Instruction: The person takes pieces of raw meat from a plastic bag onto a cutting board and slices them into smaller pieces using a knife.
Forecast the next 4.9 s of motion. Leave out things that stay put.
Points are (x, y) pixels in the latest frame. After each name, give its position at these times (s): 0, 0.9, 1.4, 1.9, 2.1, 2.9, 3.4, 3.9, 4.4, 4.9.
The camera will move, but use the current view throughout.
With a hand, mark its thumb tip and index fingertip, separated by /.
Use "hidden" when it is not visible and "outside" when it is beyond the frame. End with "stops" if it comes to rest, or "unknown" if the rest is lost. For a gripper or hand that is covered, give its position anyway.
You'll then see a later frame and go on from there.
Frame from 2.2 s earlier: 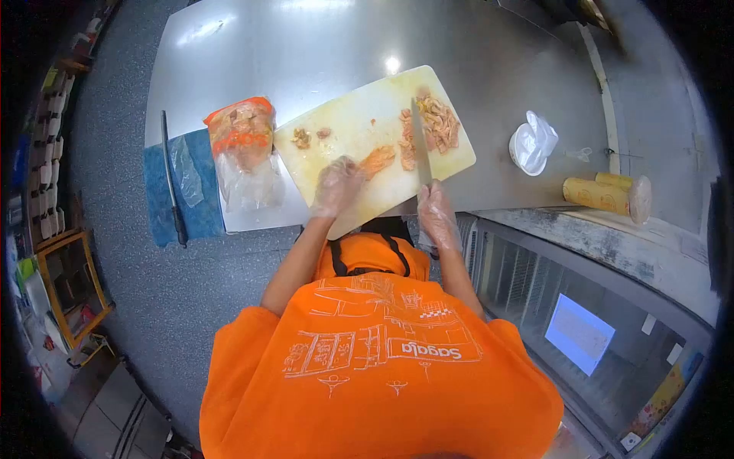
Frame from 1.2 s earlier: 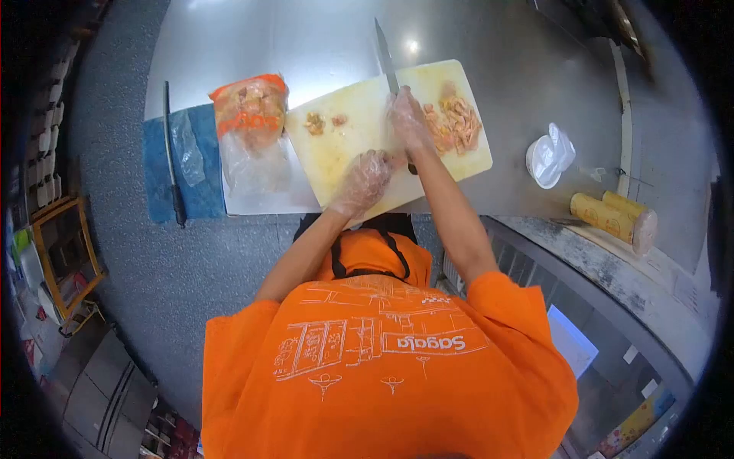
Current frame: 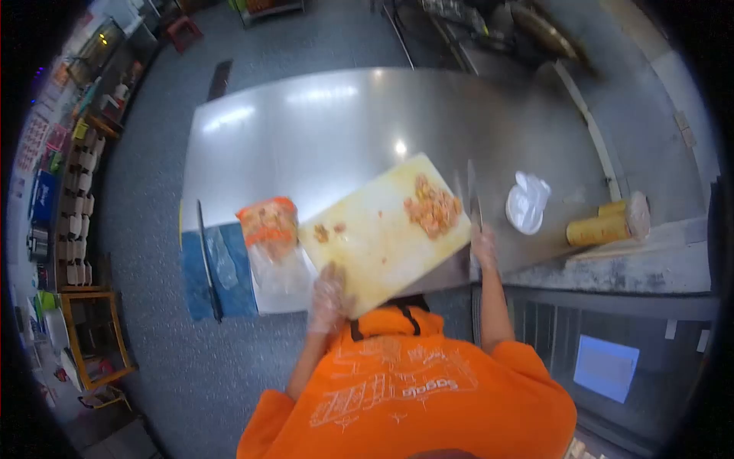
kitchen knife: (475, 212) (440, 237) (411, 229) (413, 232) (411, 231) (408, 233) (413, 238) (409, 238) (411, 243) (401, 246)
orange and clear plastic bag of meat: (273, 241) (273, 241) (272, 243) (271, 249) (269, 250) (266, 255) (275, 250) (266, 251) (269, 248) (262, 255)
long piece of raw meat: hidden hidden hidden (281, 259) (276, 261) (266, 270) (289, 275) (268, 255) hidden hidden
left hand: (355, 296)/(340, 270) (298, 293)/(295, 292) (278, 248)/(267, 240) (271, 270)/(272, 264) (264, 270)/(265, 260) (256, 275)/(263, 255) (291, 288)/(282, 287) (269, 261)/(270, 251) (286, 261)/(274, 259) (282, 260)/(275, 254)
right hand: (475, 225)/(476, 228) (437, 252)/(437, 251) (415, 248)/(416, 245) (416, 250)/(416, 247) (415, 250)/(417, 248) (413, 252)/(413, 251) (417, 259)/(416, 256) (414, 259)/(416, 259) (415, 263)/(420, 260) (408, 267)/(413, 272)

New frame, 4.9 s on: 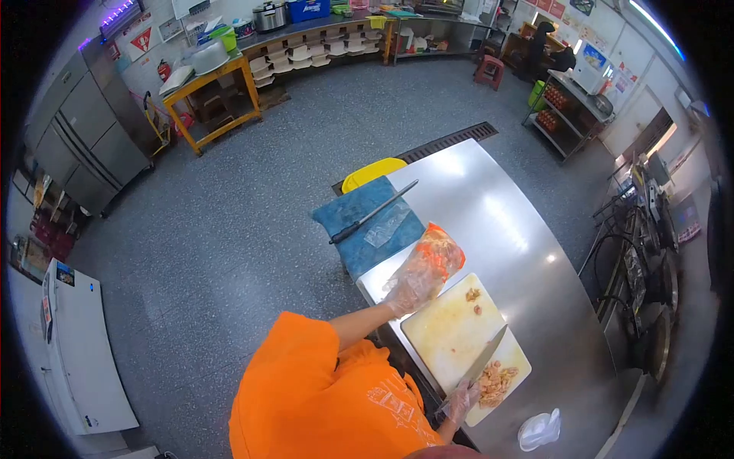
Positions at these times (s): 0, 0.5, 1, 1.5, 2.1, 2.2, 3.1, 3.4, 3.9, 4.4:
kitchen knife: (479, 365) (475, 370) (475, 367) (480, 367) (477, 367) (476, 370) (477, 367) (476, 355) (423, 324) (422, 324)
left hand: (438, 285)/(439, 277) (430, 287)/(434, 279) (421, 294)/(427, 289) (426, 291)/(430, 284) (413, 292)/(421, 283) (424, 294)/(432, 286) (412, 284)/(406, 284) (419, 291)/(413, 288) (384, 289)/(389, 292) (388, 288)/(392, 294)
right hand: (467, 379)/(463, 385) (464, 383)/(461, 386) (465, 381)/(462, 386) (468, 380)/(466, 381) (462, 382)/(463, 385) (464, 380)/(465, 383) (468, 378)/(464, 381) (469, 371)/(466, 372) (426, 343)/(426, 344) (425, 345)/(426, 347)

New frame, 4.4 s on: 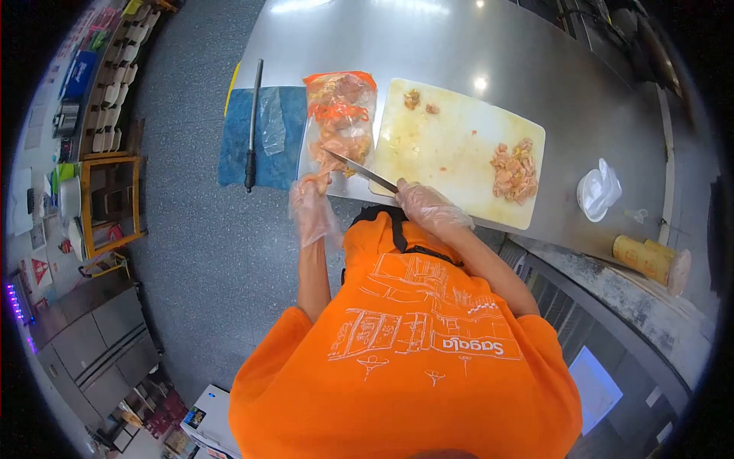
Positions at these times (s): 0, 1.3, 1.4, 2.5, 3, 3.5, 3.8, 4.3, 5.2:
kitchen knife: (381, 181) (486, 183) (487, 186) (460, 178) (482, 181) (476, 118) (494, 177) (477, 177) (487, 188)
long piece of raw meat: (326, 165) (391, 144) (388, 146) (408, 164) (412, 168) (403, 167) (407, 159) (409, 161) (396, 155)
left hand: (316, 184)/(325, 183) (415, 162)/(413, 146) (412, 154)/(407, 145) (442, 173)/(433, 171) (448, 175)/(444, 170) (438, 175)/(440, 167) (452, 158)/(451, 155) (439, 180)/(448, 173) (432, 167)/(433, 148)
right hand: (403, 199)/(408, 197) (489, 204)/(490, 212) (488, 206)/(490, 211) (470, 208)/(471, 206) (480, 209)/(483, 208) (478, 128)/(478, 129) (490, 198)/(492, 198) (475, 201)/(479, 203) (486, 208)/(488, 212)

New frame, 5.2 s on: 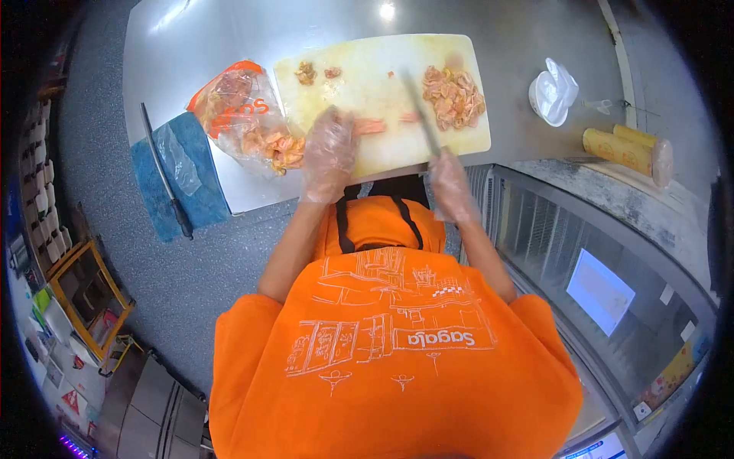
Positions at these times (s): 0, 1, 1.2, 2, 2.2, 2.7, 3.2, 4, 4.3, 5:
kitchen knife: (428, 132) (417, 130) (405, 139) (377, 112) (437, 121) (419, 128) (428, 109) (421, 121) (414, 112) (404, 108)
long piece of raw meat: (311, 140) (330, 132) (329, 132) (321, 140) (316, 138) (322, 129) (357, 130) (356, 119) (360, 119) (354, 122)
left hand: (357, 136)/(349, 115) (380, 148)/(388, 130) (370, 154)/(377, 137) (352, 145)/(358, 130) (348, 138)/(348, 122) (363, 120)/(347, 125) (409, 115)/(403, 110) (380, 121)/(379, 109) (385, 128)/(382, 121) (385, 130)/(380, 127)
right hand: (434, 155)/(438, 157) (426, 157)/(428, 160) (416, 164)/(420, 165) (393, 139)/(394, 129) (437, 147)/(442, 148) (425, 155)/(430, 156) (434, 135)/(435, 127) (426, 151)/(428, 150) (420, 143)/(422, 139) (410, 137)/(415, 136)

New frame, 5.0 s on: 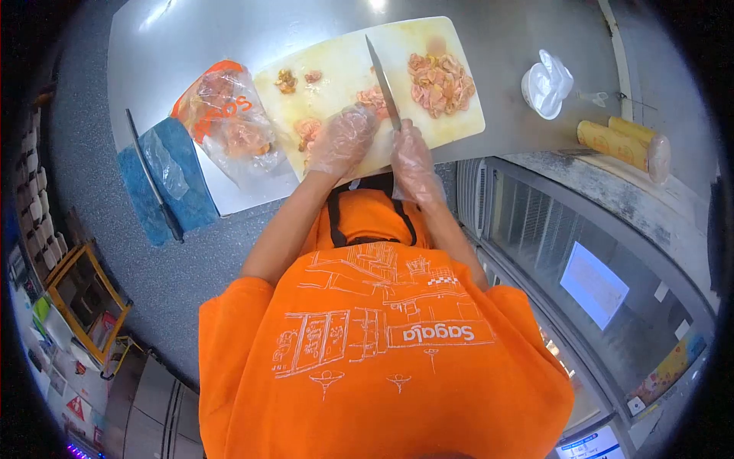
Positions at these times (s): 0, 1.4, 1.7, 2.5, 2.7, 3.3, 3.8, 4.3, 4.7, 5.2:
kitchen knife: (390, 103) (409, 121) (393, 47) (411, 121) (397, 133) (420, 123) (403, 113) (398, 128) (377, 105) (388, 128)
left hand: (370, 127)/(366, 123) (369, 129)/(359, 123) (352, 132)/(356, 128) (371, 140)/(374, 131) (365, 140)/(371, 128) (341, 135)/(347, 124) (348, 129)/(355, 114) (360, 133)/(365, 123) (351, 138)/(361, 124) (369, 127)/(363, 123)
right hand: (397, 133)/(401, 131) (414, 148)/(420, 146) (394, 66)/(398, 65) (419, 148)/(421, 149) (406, 162)/(408, 155) (428, 148)/(431, 150) (416, 139)/(421, 138) (409, 148)/(413, 143) (392, 132)/(395, 121) (395, 156)/(400, 154)

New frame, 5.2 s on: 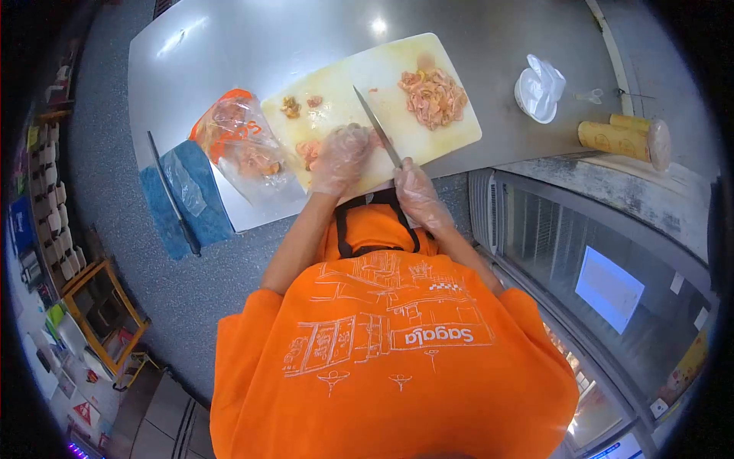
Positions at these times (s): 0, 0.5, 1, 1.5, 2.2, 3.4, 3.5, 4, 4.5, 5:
kitchen knife: (388, 146) (396, 138) (377, 91) (421, 127) (408, 141) (404, 148) (403, 148) (415, 147) (409, 154) (409, 155)
long piece of raw meat: (336, 148) (343, 148) (338, 148) (342, 142) (344, 145) stops
left hand: (366, 145)/(361, 141) (374, 147)/(374, 142) (368, 148)/(363, 146) (375, 132)/(360, 125) (376, 141)/(370, 139) (364, 123)/(356, 127) (382, 125)/(373, 120) (375, 120)/(364, 122) (364, 122)/(362, 124) (355, 114)/(354, 120)
right hand: (395, 171)/(401, 170) (406, 168)/(411, 164) (384, 117)/(391, 116) (425, 151)/(431, 155) (415, 162)/(419, 164) (408, 172)/(416, 174) (410, 170)/(417, 174) (422, 171)/(426, 173) (419, 179)/(422, 185) (417, 177)/(423, 179)

